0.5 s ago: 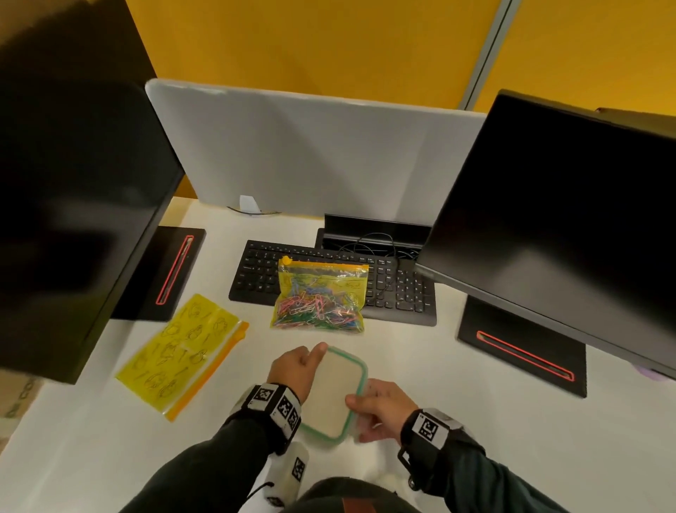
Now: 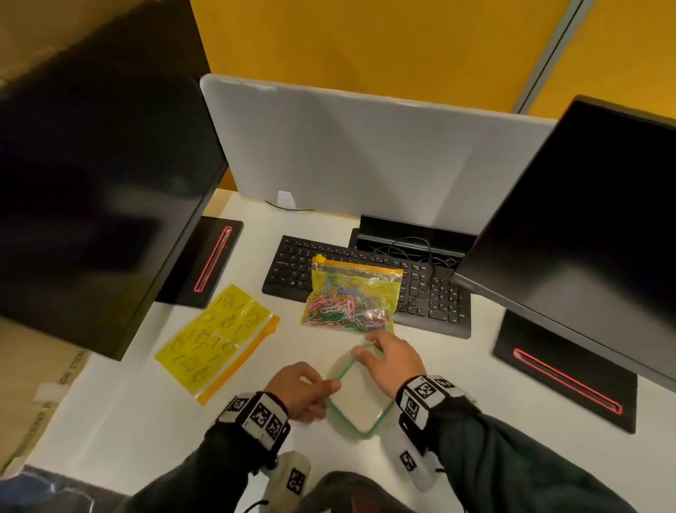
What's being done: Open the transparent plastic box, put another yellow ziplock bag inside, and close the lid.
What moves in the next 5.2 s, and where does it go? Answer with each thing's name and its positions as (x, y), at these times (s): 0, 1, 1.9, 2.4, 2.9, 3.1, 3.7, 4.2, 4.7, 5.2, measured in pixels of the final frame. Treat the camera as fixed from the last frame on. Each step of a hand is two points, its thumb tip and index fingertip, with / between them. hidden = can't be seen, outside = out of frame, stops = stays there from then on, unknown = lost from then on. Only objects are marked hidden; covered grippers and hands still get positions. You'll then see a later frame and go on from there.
transparent plastic box: (361, 398) (354, 394) (350, 389) stops
clear lid with green seal: (362, 389) (354, 382) (446, 362) (457, 404) stops
empty yellow ziplock bag: (217, 343) (217, 343) (226, 335) (361, 338) (364, 355) (371, 367) (378, 326) (365, 347) (356, 389) (346, 384)
left hand: (341, 381)/(322, 387) (342, 345)/(324, 354) (241, 333)/(243, 314) (333, 318)/(314, 251) (328, 359)/(334, 304) (326, 364)/(337, 337) (353, 337)/(347, 341) (342, 330)/(357, 322) (342, 370)/(350, 378) (341, 389)/(339, 376)
right hand: (355, 344)/(364, 337) (388, 336)/(395, 371) (447, 418)/(444, 395) (375, 350)/(384, 309) (385, 369)/(382, 325) (398, 362)/(394, 359) (434, 300)/(382, 311) (359, 350)/(358, 314) (395, 381)/(366, 385) (354, 383)/(359, 380)

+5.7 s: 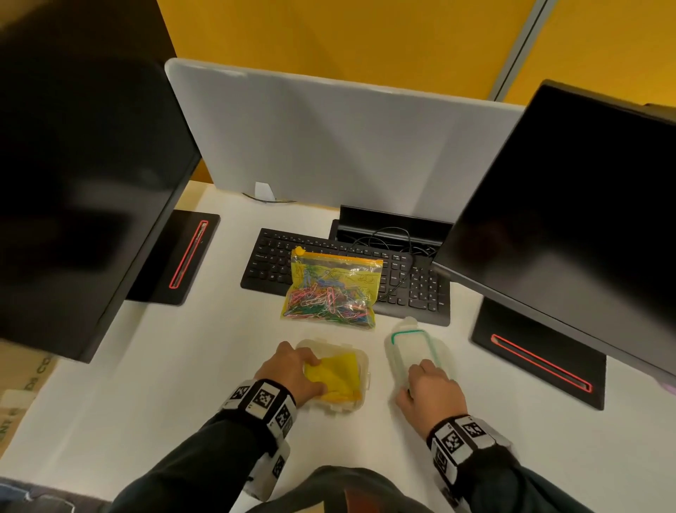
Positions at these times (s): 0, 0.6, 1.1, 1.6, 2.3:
clear lid with green seal: (416, 358) (337, 364) (336, 358) (331, 350) (338, 349)
empty yellow ziplock bag: (335, 378) (336, 376) (337, 364) (335, 358) (341, 356)
left hand: (329, 387)/(317, 365) (309, 364)/(298, 352) (286, 347)/(294, 333) (306, 343)/(300, 340) (355, 373)/(333, 306)
right hand: (403, 384)/(412, 380) (363, 357)/(366, 354) (362, 346)/(367, 330) (356, 337)/(367, 332) (358, 336)/(365, 363)

